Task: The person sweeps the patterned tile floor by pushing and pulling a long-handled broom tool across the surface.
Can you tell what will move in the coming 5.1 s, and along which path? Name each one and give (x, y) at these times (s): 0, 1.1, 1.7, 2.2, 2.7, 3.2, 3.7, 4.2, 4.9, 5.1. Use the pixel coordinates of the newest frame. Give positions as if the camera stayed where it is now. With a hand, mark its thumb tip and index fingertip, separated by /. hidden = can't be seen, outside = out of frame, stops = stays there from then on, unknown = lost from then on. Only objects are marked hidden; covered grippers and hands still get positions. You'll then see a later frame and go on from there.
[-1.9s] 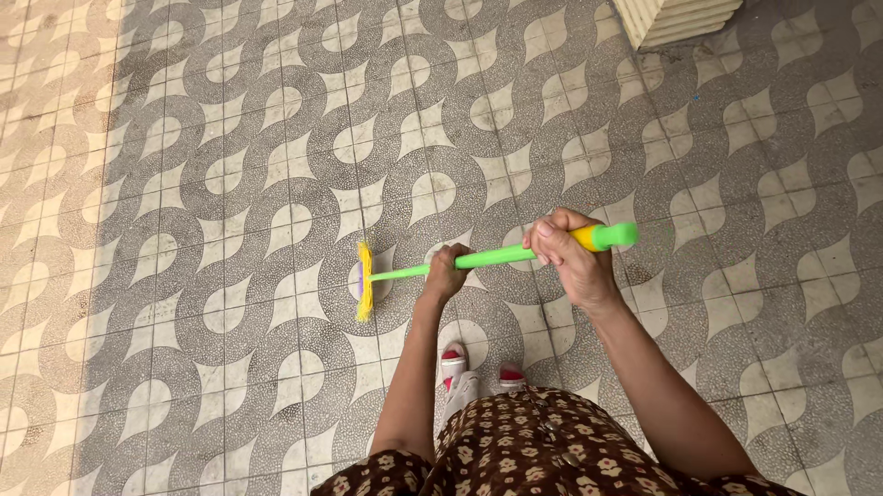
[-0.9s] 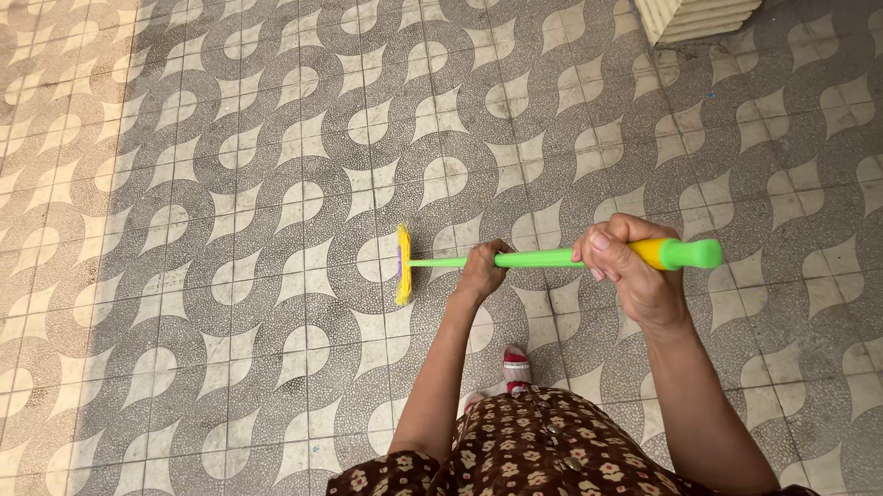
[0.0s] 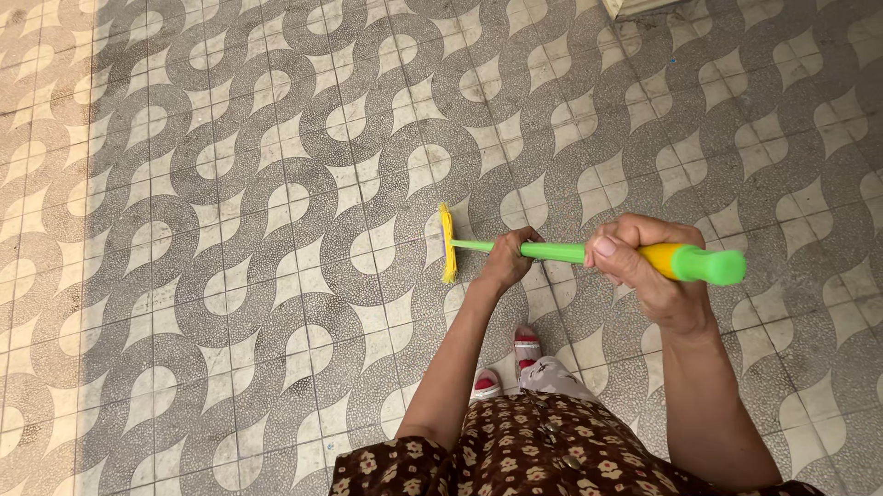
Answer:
green-handled broom with yellow and purple bristles: (546, 251) (626, 268) (575, 305) (618, 324) (556, 372) (620, 428) (562, 440) (716, 470) (695, 486) outside
left hand: (535, 255)/(540, 247) (584, 263)/(596, 257) (536, 298)/(545, 294) (579, 308)/(583, 299) (528, 352)/(534, 344) (593, 381)/(596, 372) (535, 401)/(539, 393) (647, 413)/(663, 405) (628, 429)/(633, 422) (678, 439)/(692, 430)
right hand: (601, 241)/(618, 274) (737, 267)/(756, 302) (669, 293)/(691, 322) (771, 343)/(791, 376) (644, 386)/(677, 419) outside (682, 482)/outside outside outside outside

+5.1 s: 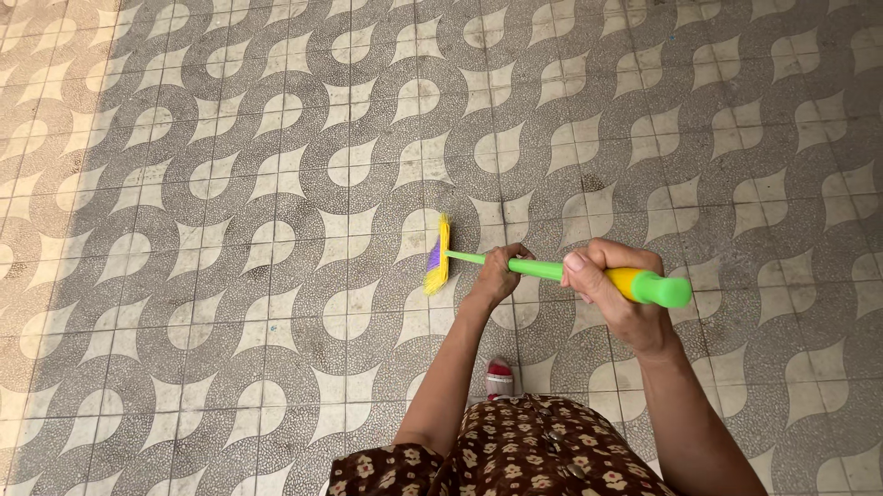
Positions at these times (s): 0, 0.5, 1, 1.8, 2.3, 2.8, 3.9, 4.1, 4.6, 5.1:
green-handled broom with yellow and purple bristles: (531, 267) (447, 298) (479, 330) (494, 386) (566, 410) (616, 446) outside outside (822, 488) (678, 384)
left hand: (515, 265)/(528, 257) (443, 296)/(449, 287) (480, 311)/(489, 304) (487, 361)/(494, 355) (547, 374)/(549, 364) (578, 400)/(588, 395) (572, 463)/(571, 453) (601, 457)/(604, 449) (751, 424)/(767, 420) (625, 356)/(631, 345)
right hand: (573, 261)/(589, 294) (502, 278)/(515, 309) (492, 356)/(515, 395) (544, 418)/(560, 463) outside outside outside outside outside outside

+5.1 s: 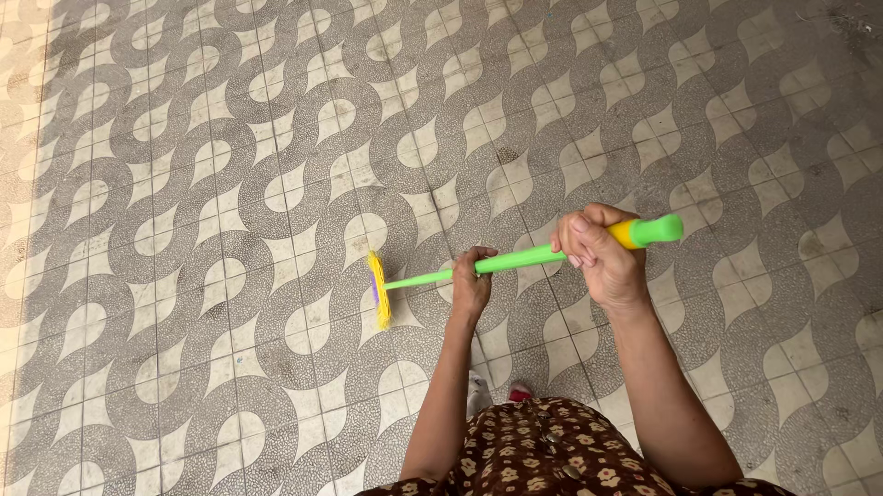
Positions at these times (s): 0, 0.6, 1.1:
green-handled broom with yellow and purple bristles: (498, 262) (489, 198) (434, 189)
left hand: (492, 268)/(492, 257) (504, 214)/(508, 204) (443, 210)/(446, 204)
right hand: (581, 220)/(602, 253) (489, 160)/(505, 193) (475, 115)/(486, 149)

